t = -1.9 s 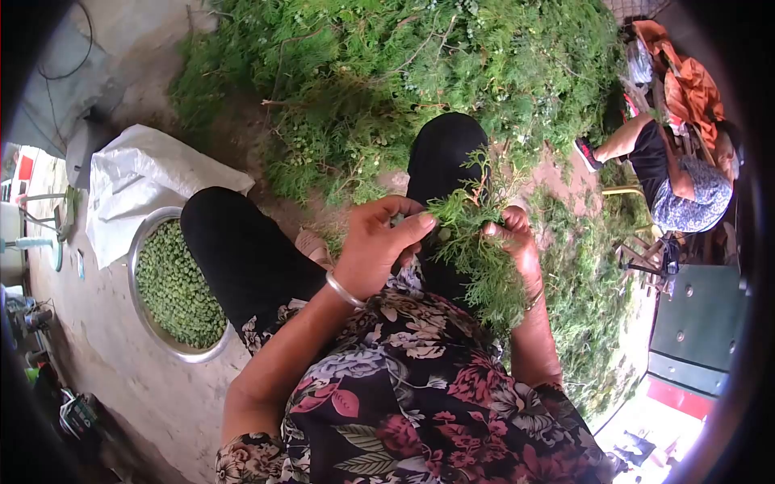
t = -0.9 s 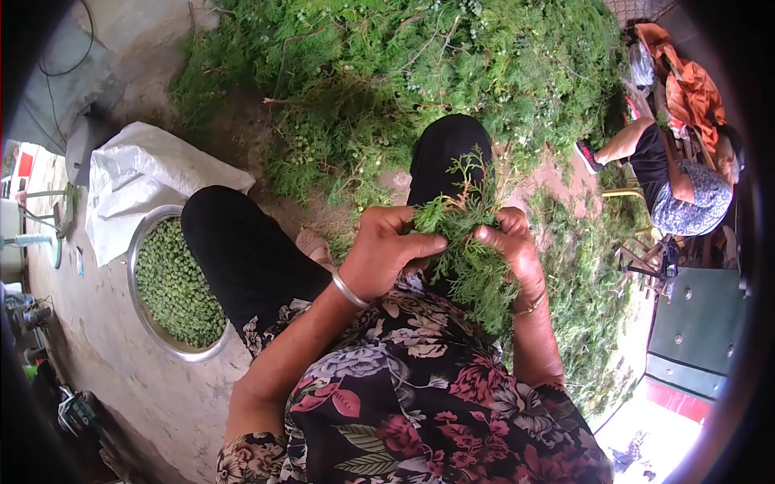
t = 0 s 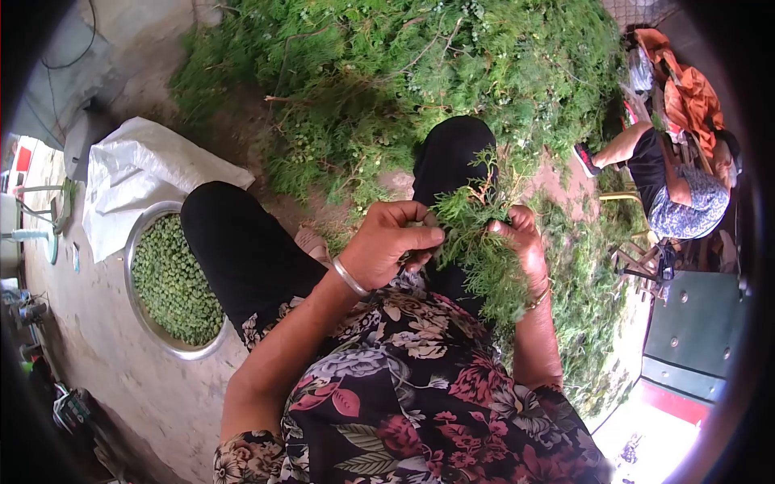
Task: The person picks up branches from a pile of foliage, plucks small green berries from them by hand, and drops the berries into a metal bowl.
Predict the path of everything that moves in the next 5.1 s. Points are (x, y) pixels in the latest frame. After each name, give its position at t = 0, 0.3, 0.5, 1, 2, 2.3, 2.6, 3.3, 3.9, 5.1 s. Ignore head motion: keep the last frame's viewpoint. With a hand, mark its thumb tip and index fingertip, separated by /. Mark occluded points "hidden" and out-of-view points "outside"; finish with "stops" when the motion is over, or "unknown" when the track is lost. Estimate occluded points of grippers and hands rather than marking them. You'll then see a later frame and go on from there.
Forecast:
leafy green cypress sprig: (481, 240) (480, 238) (479, 238) (472, 238) (430, 223) (425, 225) (423, 229) (436, 237) (574, 233) (400, 130)
handful of small green berries: hidden hidden (363, 238) hidden hidden hidden hidden (327, 261) hidden hidden
left hand: (439, 233)/(439, 234) (433, 232)/(434, 224) (383, 207)/(386, 203) (444, 237)/(443, 223) (446, 269)/(441, 266) (443, 266)/(437, 260) (431, 278)/(430, 279) (306, 237)/(337, 226) (125, 279)/(108, 271) (380, 264)/(385, 251)
right hand: (487, 224)/(499, 210) (486, 224)/(499, 208) (486, 222)/(499, 212) (476, 220)/(486, 221) (437, 213)/(445, 204) (430, 219)/(445, 218) (429, 221)/(445, 222) (446, 211)/(455, 202) (598, 176)/(596, 193) (553, 126)/(509, 111)

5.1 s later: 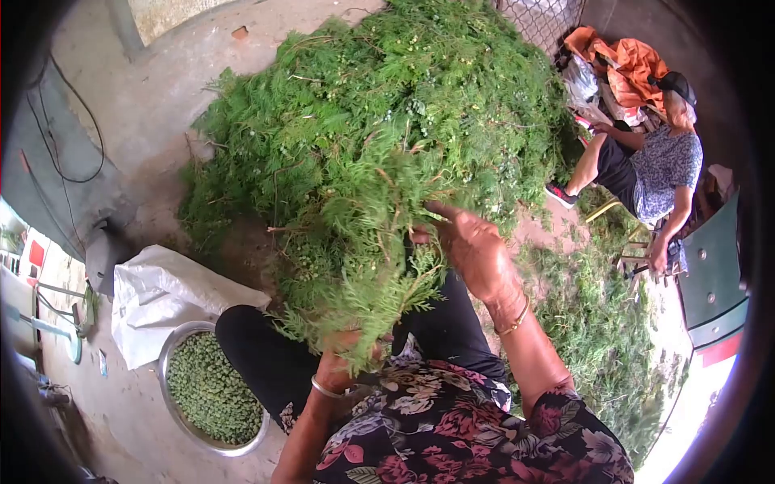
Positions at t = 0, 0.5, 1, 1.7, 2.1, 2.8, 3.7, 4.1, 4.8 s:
forked cypress branch with brown stem: hidden hidden hidden (347, 254) (355, 217) (389, 239) (373, 313) (378, 319) (395, 303)
left hand: (375, 343)/(380, 335) (378, 328)/(388, 331) (295, 252)/(299, 254) (359, 279)/(358, 283) (375, 273)/(373, 279) (400, 327)/(397, 323) (345, 323)/(347, 326) (349, 330)/(354, 329) (340, 333)/(343, 336)
right hand: (461, 210)/(433, 209) (381, 299)/(380, 309) (632, 299)/(622, 304) (409, 220)/(405, 218) (386, 259)/(389, 269) (401, 283)/(401, 295) (405, 345)/(426, 346) (395, 352)/(402, 341) (397, 342)/(399, 328)

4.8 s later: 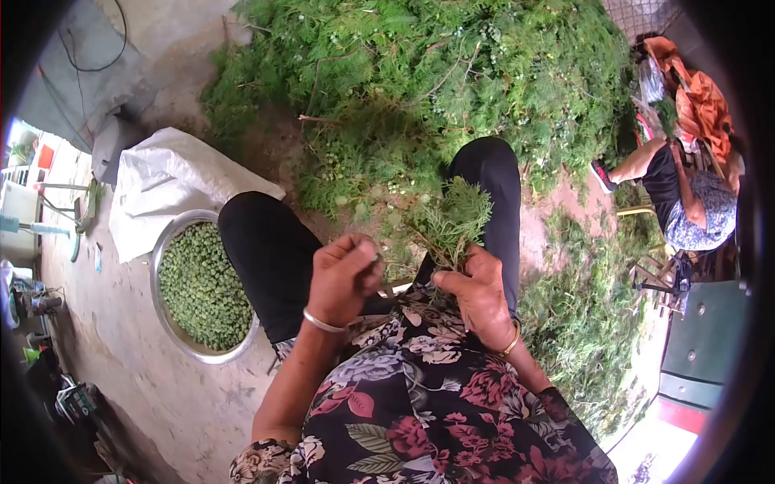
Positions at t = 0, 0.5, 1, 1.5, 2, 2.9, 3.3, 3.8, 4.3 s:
forked cypress branch with brown stem: (446, 224) (441, 234) (439, 239) (465, 246) (454, 259) (459, 254) (449, 256) (469, 255) (460, 255)
left hand: (375, 246)/(376, 251) (394, 233)/(382, 230) (364, 237)/(359, 232) (353, 249)/(365, 247) (420, 287)/(408, 255) (400, 273)/(398, 266) (358, 242)/(361, 242) (374, 272)/(378, 273) (409, 275)/(405, 281)
right hand: (437, 272)/(442, 255) (441, 289)/(448, 271) (452, 299)/(461, 281) (475, 305)/(490, 294) (462, 312)/(479, 302) (462, 308)/(475, 295) (455, 310)/(469, 297) (466, 308)/(483, 298) (466, 305)/(482, 296)

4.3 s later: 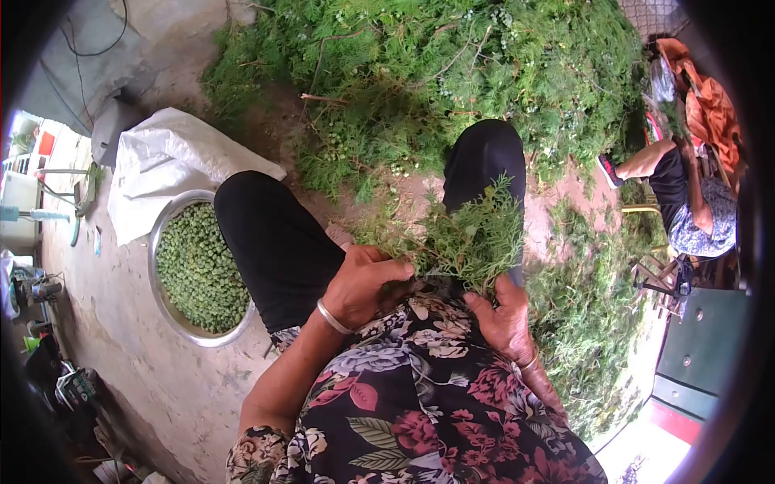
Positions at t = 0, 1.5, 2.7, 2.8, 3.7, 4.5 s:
forked cypress branch with brown stem: (465, 242) (461, 228) (478, 229) (479, 230) (475, 219) (466, 214)
left hand: (411, 261)/(407, 268) (376, 237)/(372, 232) (363, 186)/(359, 209) (382, 199)/(367, 222) (398, 230)/(406, 227) (414, 237)/(415, 241)
right hand: (469, 294)/(486, 286) (486, 273)/(487, 256) (488, 279)/(489, 266) (488, 279)/(489, 266) (503, 262)/(498, 252) (495, 265)/(484, 258)

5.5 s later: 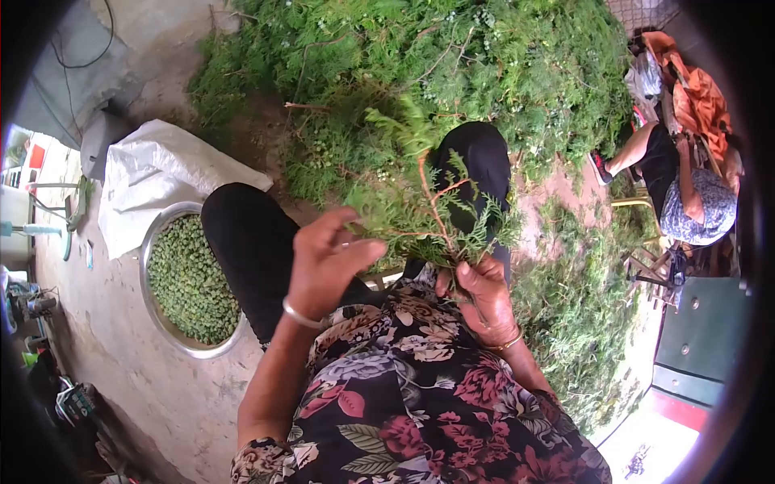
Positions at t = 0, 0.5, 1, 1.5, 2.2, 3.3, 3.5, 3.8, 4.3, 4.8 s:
forked cypress branch with brown stem: (436, 215) (444, 216) (429, 215) (440, 213) (433, 223) (471, 239) (474, 240) (469, 240) (472, 242) (465, 242)
left hand: (371, 241)/(368, 217) (440, 279)/(454, 259) (444, 301)/(448, 286) (434, 254)/(426, 220) (390, 246)/(385, 240) (446, 288)/(441, 267) (446, 295)/(442, 274) (429, 306)/(443, 288) (430, 299)/(434, 285) (407, 228)/(407, 218)
right hand: (461, 262)/(449, 259) (461, 245)/(463, 260) (447, 250)/(434, 247) (464, 257)/(444, 252) (461, 269)/(446, 250) (508, 294)/(546, 256) (495, 300)/(510, 269) (482, 272)/(483, 265) (479, 259)/(486, 260) (468, 258)/(474, 252)

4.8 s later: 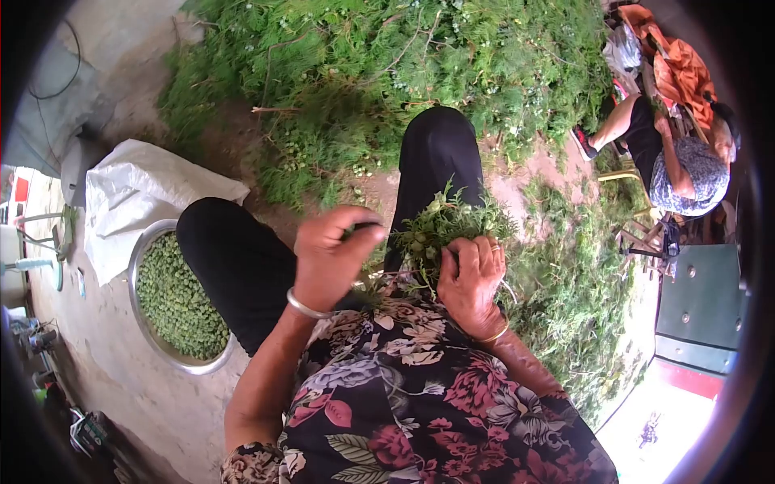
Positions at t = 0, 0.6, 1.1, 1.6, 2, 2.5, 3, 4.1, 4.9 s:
handful of small green berries: hidden hidden hidden hidden (353, 234) hidden hidden hidden (381, 237)
left hand: (378, 230)/(376, 219) (417, 243)/(411, 236) (405, 248)/(401, 243) (426, 258)/(415, 248) (365, 218)/(370, 219) (421, 244)/(415, 252) (423, 245)/(419, 242) (413, 226)/(412, 228) (395, 242)/(394, 226)

